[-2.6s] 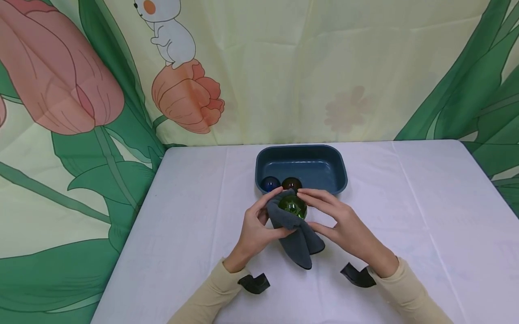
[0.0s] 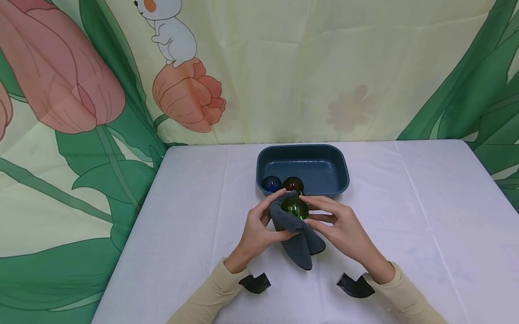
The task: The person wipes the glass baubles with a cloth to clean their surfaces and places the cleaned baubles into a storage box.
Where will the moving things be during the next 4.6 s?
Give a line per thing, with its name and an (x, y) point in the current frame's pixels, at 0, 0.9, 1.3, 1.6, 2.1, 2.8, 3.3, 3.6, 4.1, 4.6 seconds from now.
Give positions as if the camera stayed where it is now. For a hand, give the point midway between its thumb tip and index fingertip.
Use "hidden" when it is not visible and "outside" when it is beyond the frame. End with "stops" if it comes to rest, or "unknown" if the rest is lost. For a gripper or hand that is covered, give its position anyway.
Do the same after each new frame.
green glass ball: (295, 210) (295, 210) (296, 210) (297, 210) (295, 209) (296, 211) (296, 209) (295, 209) (297, 205) (313, 193)
dark grey cleaning cloth: (297, 234) (297, 234) (297, 235) (298, 234) (297, 234) (297, 236) (299, 235) (298, 234) (300, 231) (310, 219)
left hand: (294, 211) (294, 211) (294, 211) (295, 211) (291, 209) (293, 211) (294, 210) (293, 209) (295, 205) (305, 199)
right hand: (306, 212) (304, 221) (304, 220) (309, 215) (308, 220) (304, 220) (310, 215) (308, 218) (309, 210) (322, 197)

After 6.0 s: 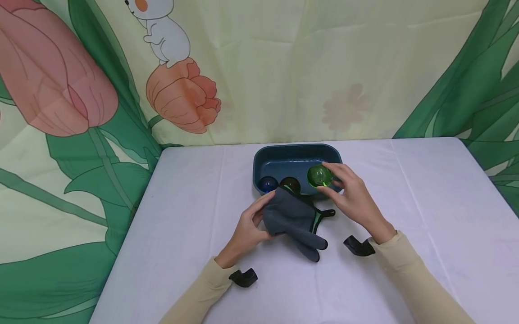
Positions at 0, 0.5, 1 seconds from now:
dark grey cleaning cloth: (294, 221) (287, 226) (284, 231)
left hand: (281, 213) (271, 220) (265, 227)

